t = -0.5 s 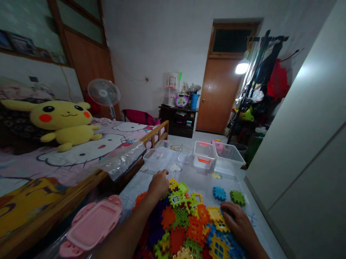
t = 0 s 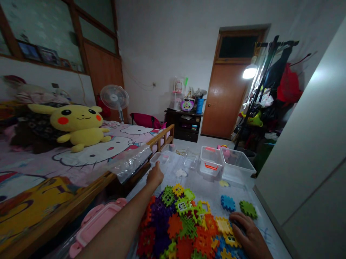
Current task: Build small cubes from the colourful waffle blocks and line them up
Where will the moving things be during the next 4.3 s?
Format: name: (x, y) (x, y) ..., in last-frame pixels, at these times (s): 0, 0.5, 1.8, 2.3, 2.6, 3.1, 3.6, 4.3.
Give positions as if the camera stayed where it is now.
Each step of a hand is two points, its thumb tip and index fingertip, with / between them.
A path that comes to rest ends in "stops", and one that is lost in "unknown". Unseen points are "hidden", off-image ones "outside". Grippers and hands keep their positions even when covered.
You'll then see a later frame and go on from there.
solid yellow waffle block: (223, 224) (223, 224) (223, 224) (223, 224) (222, 223) (225, 209) (211, 220) (214, 220)
left hand: (159, 173)/(159, 163) (159, 169)/(158, 162) (165, 198)/(163, 195) (165, 199)/(163, 196) stops
right hand: (232, 224)/(229, 220) (232, 224)/(229, 220) (230, 210)/(221, 194) (230, 208)/(223, 190) (231, 229)/(223, 212) (229, 214)/(224, 202) (216, 221)/(212, 211) (217, 233)/(211, 213)

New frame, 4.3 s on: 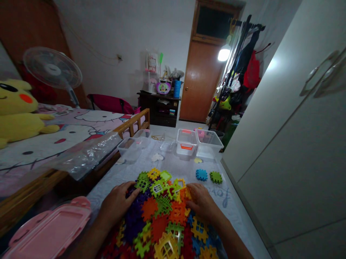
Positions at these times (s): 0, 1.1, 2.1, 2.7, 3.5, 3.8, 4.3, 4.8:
solid yellow waffle block: (188, 193) (198, 196) (194, 190) (194, 190) (191, 188) (191, 188) (186, 173) (186, 172)
yellow window waffle block: hidden hidden (198, 200) (204, 195) (193, 188) (192, 187) (187, 171) (187, 171)
left hand: (139, 187)/(137, 184) (137, 186)/(135, 184) (133, 185)/(137, 181) (139, 187)/(138, 184) (139, 187)/(138, 184) (139, 187)/(139, 183) (138, 188)/(138, 184) (143, 184)/(141, 178)
right hand: (190, 202)/(186, 188) (201, 204)/(195, 191) (204, 202)/(201, 205) (205, 203)/(202, 192) (194, 193)/(194, 188) (192, 193)/(193, 187) (186, 178)/(187, 169) (188, 178)/(187, 170)

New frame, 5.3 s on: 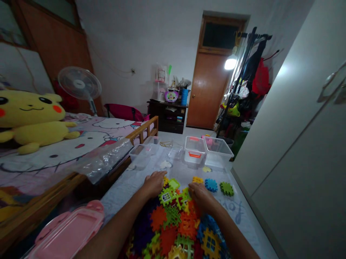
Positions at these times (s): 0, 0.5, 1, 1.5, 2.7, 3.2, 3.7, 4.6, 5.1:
yellow lattice waffle block: (165, 181) (162, 186) (164, 189) (163, 196) (160, 196) (157, 200) (156, 199) (195, 178) (195, 180)
left hand: (163, 182)/(167, 174) (157, 188)/(161, 182) (161, 191)/(166, 190) (155, 189)/(159, 188) (147, 188)/(150, 188) (147, 186)/(150, 186) (146, 188)/(149, 187) (148, 192)/(150, 191) (145, 203)/(143, 195)
right hand: (192, 192)/(187, 190) (194, 197)/(188, 192) (201, 192)/(197, 191) (197, 201)/(198, 199) (166, 204)/(156, 198) (162, 212)/(157, 194) (160, 207)/(157, 196) (195, 185)/(196, 177) (196, 185)/(195, 179)

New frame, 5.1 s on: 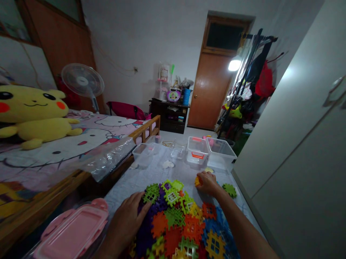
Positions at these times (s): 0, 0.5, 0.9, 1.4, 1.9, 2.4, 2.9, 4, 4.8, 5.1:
solid lime green waffle block: (177, 186) (177, 186) (173, 189) (186, 180) (204, 196) (204, 203) (207, 204) hidden hidden hidden
right hand: (198, 186)/(197, 180) (181, 187)/(179, 179) (176, 198)/(171, 196) (188, 181)/(184, 172) (205, 196)/(202, 190) (208, 209)/(202, 196) (208, 211)/(203, 196) (195, 206)/(191, 200) (198, 208)/(190, 201) (197, 208)/(190, 203)

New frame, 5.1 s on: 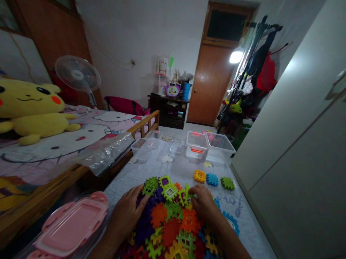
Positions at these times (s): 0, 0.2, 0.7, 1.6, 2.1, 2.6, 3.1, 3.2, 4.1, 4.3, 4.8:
lime green window waffle block: (187, 195) (188, 194) (208, 187) (204, 195) (205, 196) (204, 198) (204, 197) stops
right hand: (195, 200)/(188, 195) (196, 199)/(189, 193) (212, 185)/(209, 181) (207, 203)/(199, 187) (210, 207)/(200, 189) (207, 208)/(201, 191) (205, 206)/(201, 188) (205, 206)/(200, 188) stops

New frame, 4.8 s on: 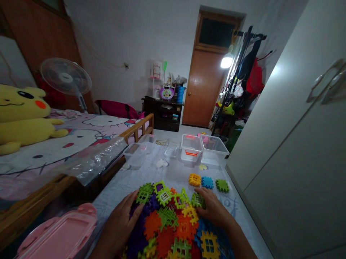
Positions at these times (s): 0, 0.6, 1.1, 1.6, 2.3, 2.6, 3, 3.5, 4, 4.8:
solid lime green waffle block: (197, 202) (197, 202) (196, 202) (196, 202) (188, 180) (178, 177) (178, 179) (181, 179) stops
lime green window waffle block: (197, 200) (198, 200) (197, 200) (196, 200) (188, 178) (178, 175) (178, 176) (181, 177) stops
lime green open-frame waffle block: (182, 199) (182, 199) (182, 199) (182, 199) (182, 199) (182, 199) (182, 199) (182, 199) (180, 194) (184, 189)
right hand: (199, 210)/(194, 190) (198, 208)/(195, 191) (200, 210)/(195, 190) (199, 211)/(193, 190) (188, 186)/(186, 173) (180, 181)/(178, 171) (180, 183)/(177, 172) (185, 176)/(183, 164) (175, 198)/(172, 189) (186, 198)/(181, 182)

